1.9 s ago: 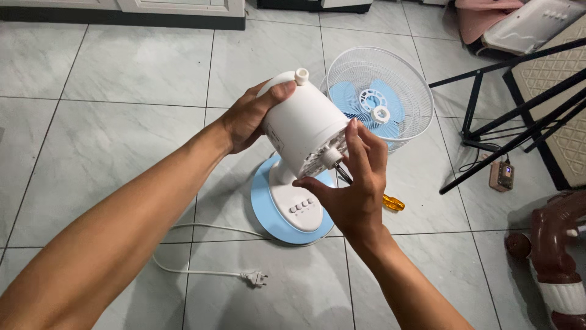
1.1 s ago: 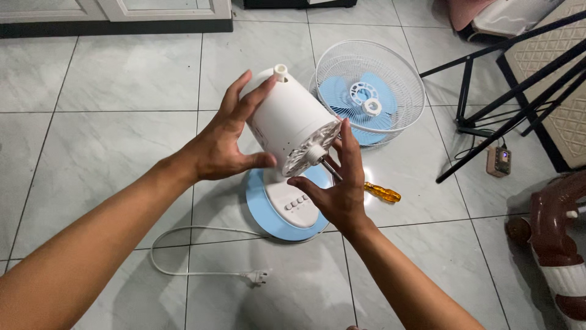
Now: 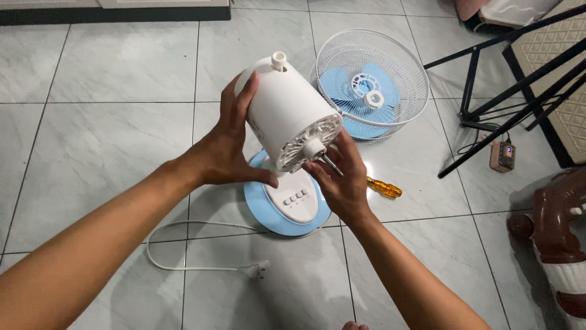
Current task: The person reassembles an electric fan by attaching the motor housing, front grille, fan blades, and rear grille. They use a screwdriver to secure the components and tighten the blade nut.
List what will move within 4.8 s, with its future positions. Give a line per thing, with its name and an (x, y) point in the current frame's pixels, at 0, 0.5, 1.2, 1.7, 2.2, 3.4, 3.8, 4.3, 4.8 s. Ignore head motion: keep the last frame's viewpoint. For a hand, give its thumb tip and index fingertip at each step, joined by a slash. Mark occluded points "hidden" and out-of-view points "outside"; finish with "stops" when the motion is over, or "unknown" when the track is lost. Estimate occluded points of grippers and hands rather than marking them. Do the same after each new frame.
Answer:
white fan body with motor housing and blue base: (291, 126) (292, 128) (299, 126) (301, 124) (303, 121) (296, 118) (295, 120) (293, 123) (301, 123)
left hand: (278, 188)/(253, 73) (283, 163)/(256, 84) (284, 154)/(290, 112) (286, 153)/(291, 114) (282, 153)/(283, 95) (303, 169)/(246, 69) (301, 167)/(245, 65) (299, 177)/(251, 69) (293, 164)/(246, 77)
right hand: (308, 165)/(342, 118) (299, 181)/(334, 133) (305, 172)/(337, 132) (305, 170)/(332, 138) (302, 168)/(337, 133) (317, 144)/(322, 93) (342, 115)/(327, 93) (338, 119)/(326, 98) (312, 173)/(352, 121)

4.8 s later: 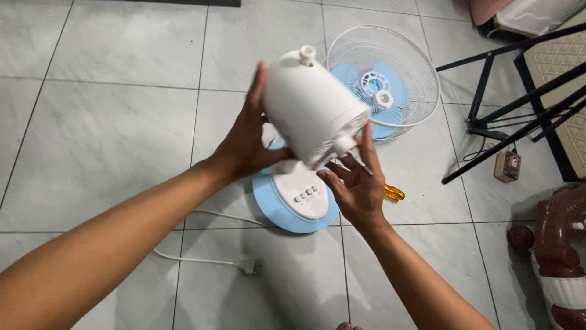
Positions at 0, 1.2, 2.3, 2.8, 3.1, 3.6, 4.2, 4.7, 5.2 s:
white fan body with motor housing and blue base: (313, 121) (317, 121) (324, 105) (323, 102) (326, 98) (321, 97) (325, 101) (325, 99) (321, 106)
left hand: (301, 163)/(259, 67) (314, 179)/(273, 70) (303, 161)/(292, 54) (308, 156)/(303, 58) (310, 155)/(291, 50) (307, 158)/(280, 44) (300, 160)/(285, 51) (301, 161)/(281, 52) (305, 137)/(287, 34)
right hand: (321, 174)/(367, 121) (321, 166)/(344, 141) (316, 157)/(316, 138) (319, 152)/(317, 142) (322, 148)/(320, 135) (323, 146)/(321, 138) (307, 150)/(336, 114) (307, 150)/(341, 112) (364, 122)/(361, 88)

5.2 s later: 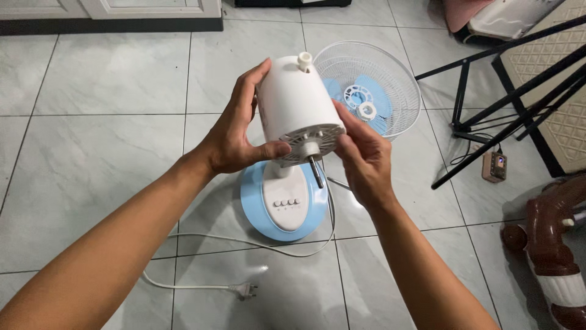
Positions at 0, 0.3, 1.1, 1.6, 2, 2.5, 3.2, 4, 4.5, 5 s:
white fan body with motor housing and blue base: (297, 126) (298, 128) (302, 124) (294, 125) (264, 119) (251, 128) stops
white wire rear grille: (361, 94) (361, 94) (361, 94) (361, 94) (361, 94) (361, 94) (367, 88) (384, 75) (388, 90) (378, 95)
white plastic lock nut: (367, 111) (367, 111) (367, 111) (367, 111) (367, 111) (367, 111) (369, 103) (385, 93) (378, 99) (373, 104)
thin white plastic rim ring: (364, 90) (364, 90) (364, 90) (364, 90) (364, 90) (364, 90) (370, 85) (388, 75) (395, 87) (385, 97)
left hand: (288, 156)/(264, 62) (294, 148)/(266, 64) (297, 172)/(258, 72) (283, 155)/(287, 140) (257, 152)/(264, 144) (311, 191)/(298, 187) (342, 107)/(326, 118) (340, 120)/(331, 109) (337, 120)/(327, 113) (319, 126)/(312, 121)
right hand: (342, 137)/(338, 105) (338, 132)/(334, 103) (342, 142)/(344, 105) (319, 170)/(316, 133) (290, 169)/(288, 128) (314, 156)/(311, 133) (363, 114)/(368, 92) (379, 92)/(381, 84) (367, 107)/(378, 105) (356, 114)/(367, 110)

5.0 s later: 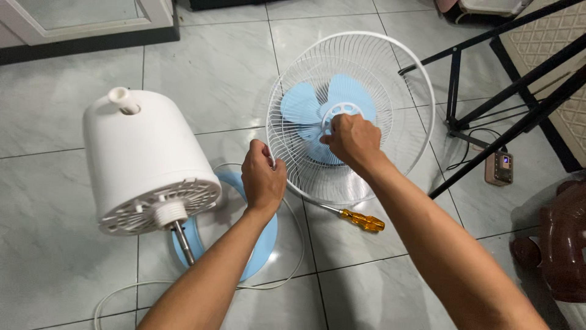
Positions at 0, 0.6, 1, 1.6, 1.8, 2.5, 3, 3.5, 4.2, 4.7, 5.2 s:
white wire rear grille: (344, 117) (341, 133) (330, 133) (331, 104) (322, 70) (307, 53) hidden hidden outside outside hidden
white plastic lock nut: (341, 126) (334, 134) (330, 138) (357, 128) (353, 135) (379, 147) (409, 210) (351, 260) (362, 264) (313, 277) (261, 290)
thin white plastic rim ring: (353, 119) (359, 161) (365, 243) stops
left hand: (277, 159)/(268, 154) (277, 151)/(268, 151) (275, 156)/(254, 146) (278, 145)/(266, 99) (269, 120)/(245, 56) (70, 65)/outside outside outside outside/(43, 328) outside/(38, 302) outside/(29, 289)
right hand: (322, 140)/(335, 134) (323, 146)/(334, 138) (314, 152)/(323, 142) (341, 113)/(338, 111) (338, 134)/(338, 117) (380, 109)/(355, 116) (385, 173)/(354, 155) (343, 231)/(326, 230) (330, 230)/(325, 217) (296, 313)/(309, 303) (179, 311)/(201, 286)

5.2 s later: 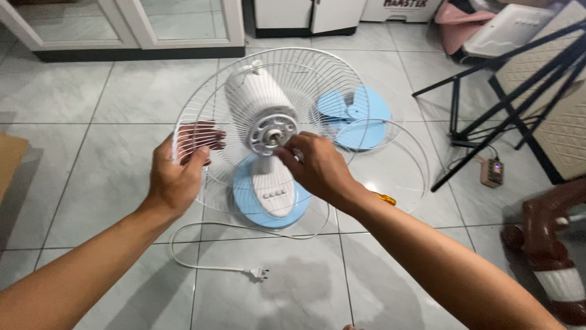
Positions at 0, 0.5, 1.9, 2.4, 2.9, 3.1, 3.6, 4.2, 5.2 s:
white wire rear grille: (273, 134) (274, 116) (270, 108) (269, 105) (270, 106) (270, 107) (269, 106) (268, 104) (267, 102)
white plastic lock nut: (322, 138) (297, 141) (313, 147) (311, 139) (286, 128) (281, 121) (274, 115) (274, 112) (272, 110)
left hand: (207, 148)/(213, 129) (213, 133)/(219, 119) (208, 131)/(208, 116) (208, 131)/(214, 119) (208, 131)/(214, 114) stops
right hand: (277, 154)/(285, 151) (279, 136)/(283, 137) (304, 163)/(306, 134) (301, 155)/(316, 125) (271, 148)/(291, 118) (266, 138)/(286, 108) (261, 134)/(282, 106) (258, 121)/(285, 109) (274, 102)/(270, 116)

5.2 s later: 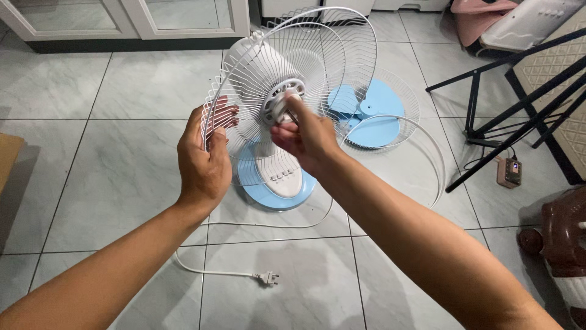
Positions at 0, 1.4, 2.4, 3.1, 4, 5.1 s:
right hand: (289, 99)/(283, 114) (291, 91)/(291, 116) (275, 124)/(297, 97) (276, 122)/(295, 92) (270, 120)/(294, 96) (270, 121)/(295, 101)

